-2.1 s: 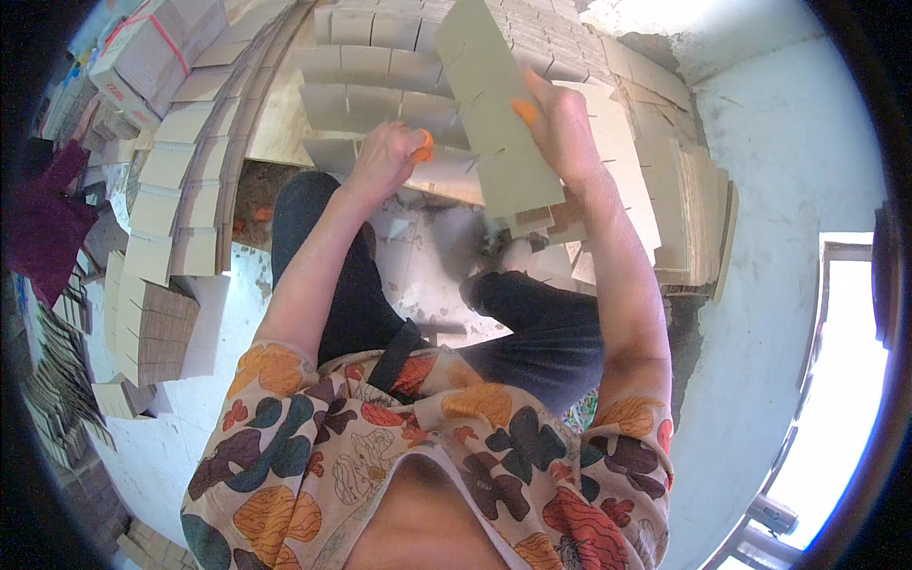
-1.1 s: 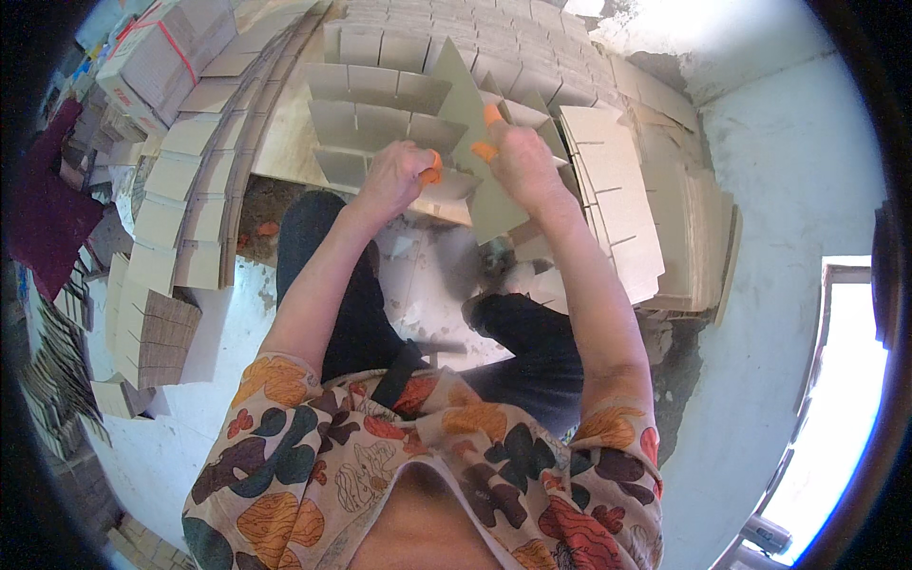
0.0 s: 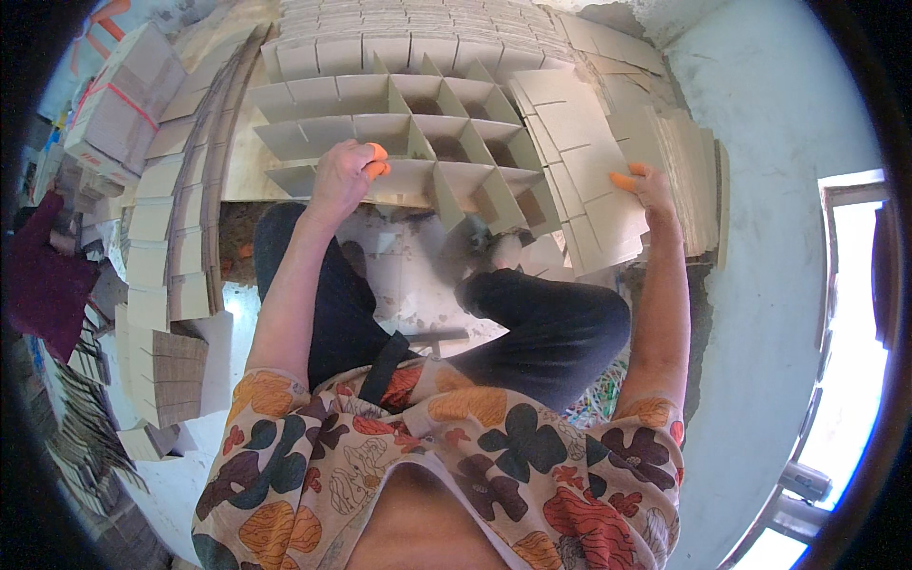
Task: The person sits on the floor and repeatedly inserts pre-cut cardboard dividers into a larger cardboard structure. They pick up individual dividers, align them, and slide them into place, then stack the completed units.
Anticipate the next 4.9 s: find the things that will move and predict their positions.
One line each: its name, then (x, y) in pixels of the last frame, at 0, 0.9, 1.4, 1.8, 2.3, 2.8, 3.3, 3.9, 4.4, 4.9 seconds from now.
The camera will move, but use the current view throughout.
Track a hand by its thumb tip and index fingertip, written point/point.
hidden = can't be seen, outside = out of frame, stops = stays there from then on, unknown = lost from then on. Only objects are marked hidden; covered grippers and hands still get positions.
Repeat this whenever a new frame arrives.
cardboard divider grid: (410, 140) (351, 138) (355, 140) (387, 130) (399, 138) (410, 144) (404, 143) (323, 137) (393, 128) (393, 125)
short slotted cardboard divider: (584, 164) (427, 100) (375, 117) (367, 126) (366, 147) (367, 149) (367, 149) hidden hidden hidden
short slotted cardboard divider: hidden (563, 164) (563, 164) (563, 164) (563, 164) (586, 177) (635, 167) (335, 106) (303, 116) (307, 132)
left hand: (379, 168)/(379, 159) (342, 174)/(338, 162) (344, 167)/(338, 162) (345, 166)/(343, 159) (341, 165)/(340, 155) (343, 165)/(340, 153) (341, 168)/(337, 152) (304, 173)/(296, 157) (305, 170)/(301, 159) (309, 167)/(305, 156)
right hand: (612, 173)/(618, 169) (473, 93)/(484, 53) (393, 104)/(389, 74) (373, 133)/(382, 121) (391, 161)/(392, 153) (607, 181)/(628, 174) (668, 167)/(668, 170) (384, 65)/(382, 45) (332, 76)/(330, 69) (314, 100)/(317, 94)

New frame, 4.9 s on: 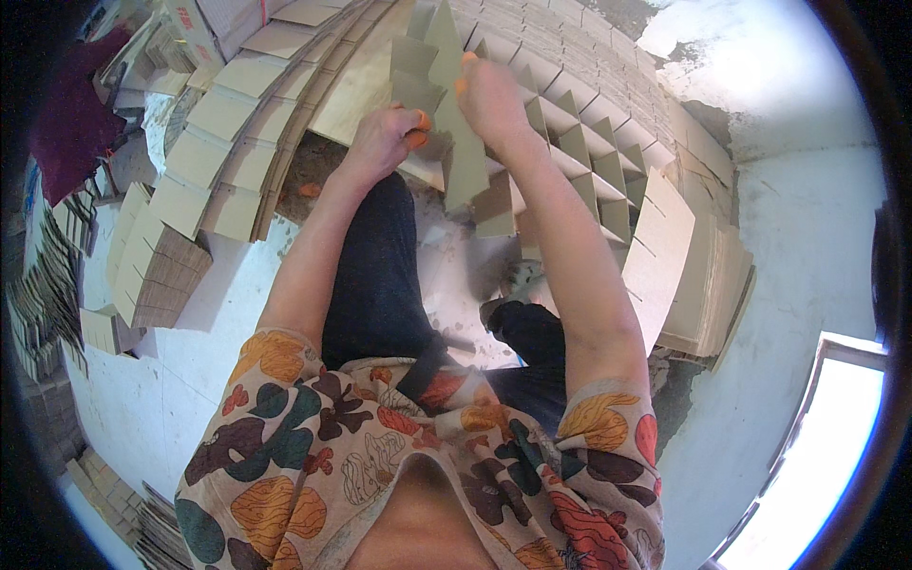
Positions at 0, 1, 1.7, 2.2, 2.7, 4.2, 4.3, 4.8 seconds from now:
cardboard divider grid: (520, 142) (514, 153) (541, 179) (519, 162) (500, 67) hidden hidden hidden
short slotted cardboard divider: (658, 256) (658, 256) (658, 256) (644, 281) (700, 270) (600, 138) (636, 140) (712, 180)
long slotted cardboard strip: hidden hidden hidden hidden hidden (506, 59) (506, 59) (547, 95)
left hand: (421, 141)/(423, 128) (430, 149)/(445, 113) (468, 124)/(514, 82) (470, 118)/(483, 108) (346, 92)/(352, 67) (558, 108)/(557, 105) (596, 97)/(588, 94) (618, 126)/(627, 115)
right hand: (462, 82)/(466, 77) (498, 108)/(513, 109) (480, 158)/(502, 138) (658, 292)/(670, 287) (729, 288)/(734, 294) (599, 209)/(622, 178) (629, 213)/(660, 187) (680, 225)/(718, 216)

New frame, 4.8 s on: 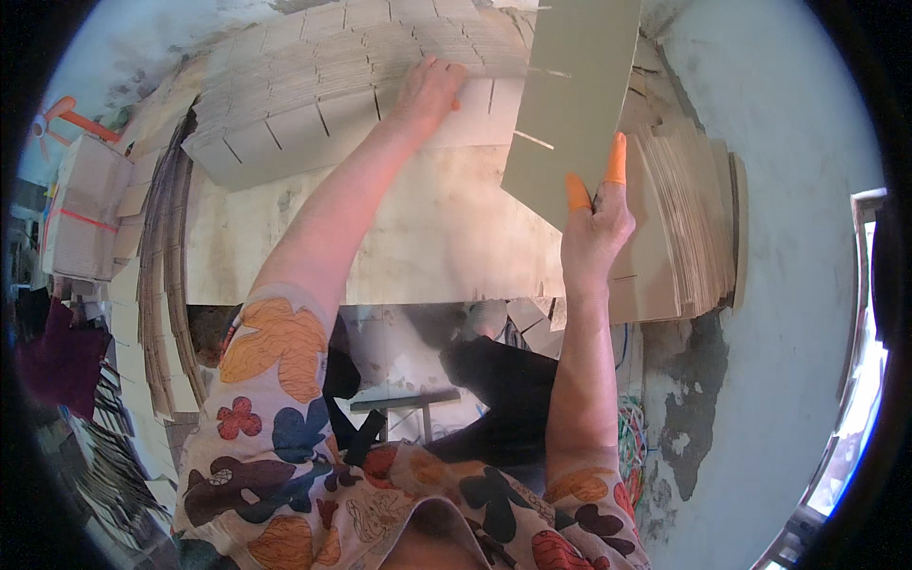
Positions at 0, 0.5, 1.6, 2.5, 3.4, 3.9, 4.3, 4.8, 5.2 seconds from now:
short slotted cardboard divider: (573, 100) (578, 113) (560, 123) (554, 129) (555, 132) (537, 122) (533, 119) (538, 117) (542, 123)
long slotted cardboard strip: (349, 131) (351, 139) (354, 164) (362, 190) (434, 217) (455, 235) stops
long slotted cardboard strip: hidden hidden (350, 124) (350, 124) (350, 124) (350, 128) (344, 146) (356, 154) (419, 166)
left hand: (457, 100)/(458, 80) (450, 102)/(447, 103) (457, 136)/(463, 138) (475, 169)/(481, 169) (509, 175)/(487, 147) (445, 99)/(448, 83) (464, 112)/(463, 104) (481, 119)/(480, 113) (512, 138)/(495, 125)
right hand: (579, 185)/(627, 140) (576, 178)/(630, 139) (567, 185)/(608, 139) (556, 199)/(587, 145) (554, 202)/(584, 156) (545, 201)/(572, 150) (549, 209)/(569, 152) (545, 212)/(565, 166) (545, 215)/(559, 170)

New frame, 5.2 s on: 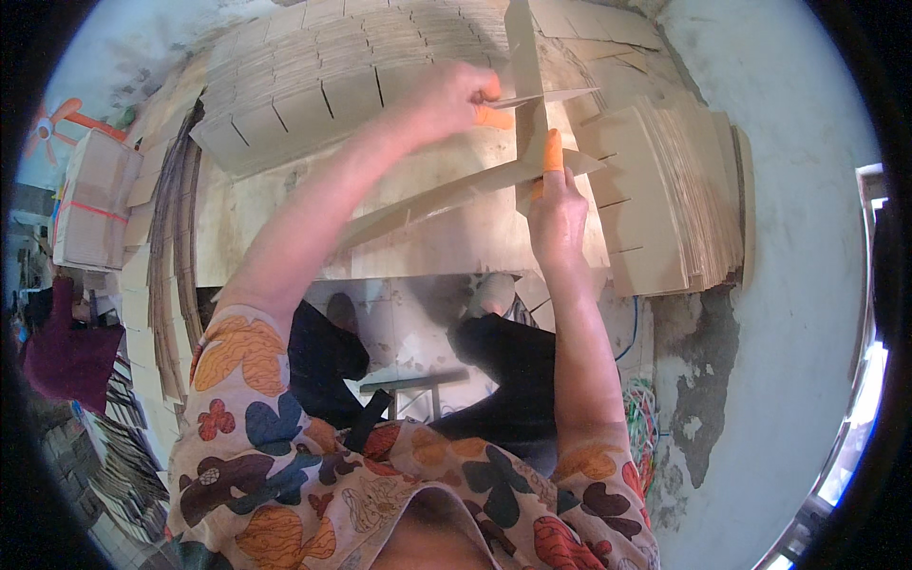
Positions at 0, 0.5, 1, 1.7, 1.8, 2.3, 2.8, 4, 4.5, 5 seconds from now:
short slotted cardboard divider: (529, 93) (507, 83) (512, 75) (519, 89) (520, 86) (513, 93) (515, 117) (499, 213) stops
long slotted cardboard strip: (442, 197) (442, 197) (442, 197) (442, 197) (442, 197) (442, 197) (442, 197) (393, 269) (376, 266) (378, 266)
long slotted cardboard strip: (399, 131) (404, 164) stops
long slotted cardboard strip: (331, 105) (333, 108) (330, 103) (334, 119) (329, 120) (332, 119) (326, 124) (327, 192) stops
cardboard divider grid: hidden hidden hidden hidden hidden hidden hidden (399, 213) (368, 217) (351, 229)
short slotted cardboard divider: hidden hidden hidden hidden hidden (633, 211) (633, 211) (625, 195) (583, 152) (499, 175)
left hand: (500, 109)/(482, 97) (441, 74)/(439, 54) (446, 63)/(442, 56) (451, 56)/(451, 47) (453, 58)/(454, 49) (444, 60)/(446, 51) (460, 75)/(450, 65) (352, 262)/(346, 241) (370, 260)/(353, 250) (378, 267)/(353, 259)
right hand: (539, 184)/(550, 139) (534, 199)/(550, 144) (540, 199)/(545, 156) (547, 207)/(553, 147) (549, 207)/(558, 149) (545, 212)/(551, 156) (548, 218)/(546, 163) (662, 230)/(680, 214) (637, 203)/(664, 142) (570, 215)/(576, 146)

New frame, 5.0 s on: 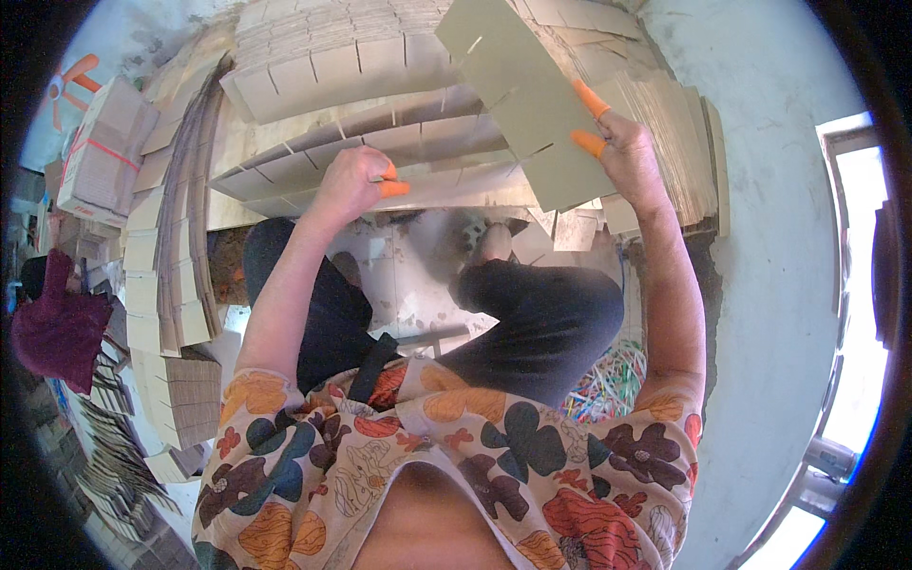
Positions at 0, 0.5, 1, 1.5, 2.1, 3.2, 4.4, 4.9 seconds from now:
cardboard divider grid: (385, 154) (383, 150) (392, 146) (395, 142) (436, 137) (417, 141) (402, 140) (413, 135)
short slotted cardboard divider: (520, 103) (499, 106) (482, 119) (481, 121) (491, 131) (491, 131) hidden hidden
short slotted cardboard divider: hidden hidden (609, 151) (609, 151) (613, 152) (648, 85) (441, 120) (435, 129)
left hand: (406, 189)/(384, 182) (399, 107)/(393, 90) (400, 98)/(393, 90) (452, 160)/(443, 148) (433, 176)/(421, 145) (415, 184)/(404, 155) (434, 179)/(428, 171) (432, 176)/(428, 164)
right hand: (574, 138)/(577, 84) (554, 142)/(549, 92) (528, 162)/(512, 110) (538, 162)/(510, 102) (626, 154)/(648, 130) (659, 114)/(681, 93) (479, 153)/(472, 131) (460, 164)/(459, 155)

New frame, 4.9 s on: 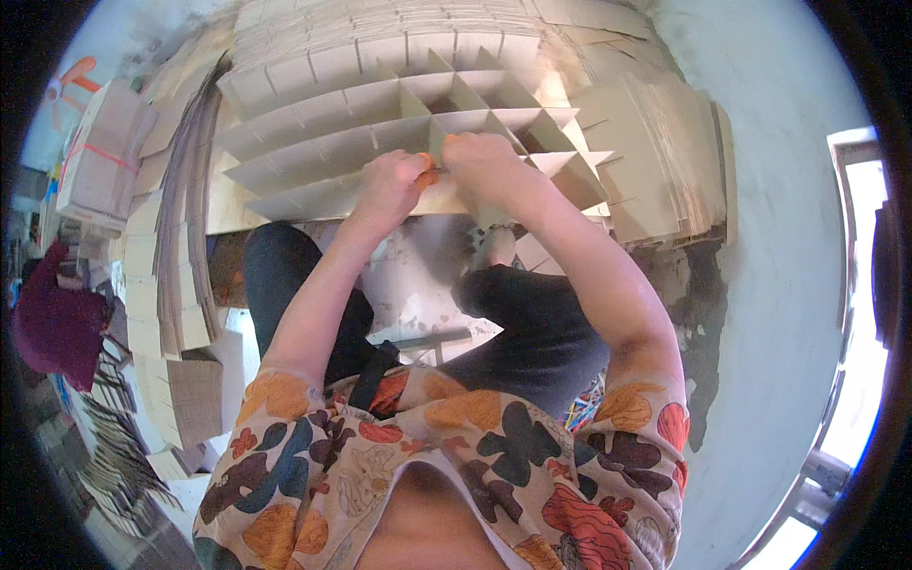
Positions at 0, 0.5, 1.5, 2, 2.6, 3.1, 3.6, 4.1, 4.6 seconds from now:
cardboard divider grid: (413, 140) (437, 142) (412, 151) (373, 152) (362, 150) (372, 144) (372, 147) (377, 141) (378, 142)
short slotted cardboard divider: (624, 164) (624, 164) (639, 78) (454, 105) (394, 119) (384, 132) (377, 131) (378, 126) (368, 118)
small bunch of cardboard dividers: hidden hidden (630, 107) (561, 82) (568, 132) stops
left hand: (433, 182)/(429, 169) (410, 196)/(399, 158) (375, 196)/(366, 168) (381, 191)/(376, 177) (387, 190)/(381, 181) (386, 186)/(383, 183) (383, 184)/(378, 178) (385, 184)/(381, 182) (379, 162)/(369, 159)
right hand: (462, 170)/(460, 160) (647, 192)/(683, 168) (664, 113)/(672, 103) (497, 119)/(507, 104) (429, 137)/(436, 130) (412, 157)/(414, 149) (412, 147)/(406, 136) (423, 162)/(418, 154) (422, 169)/(418, 154)

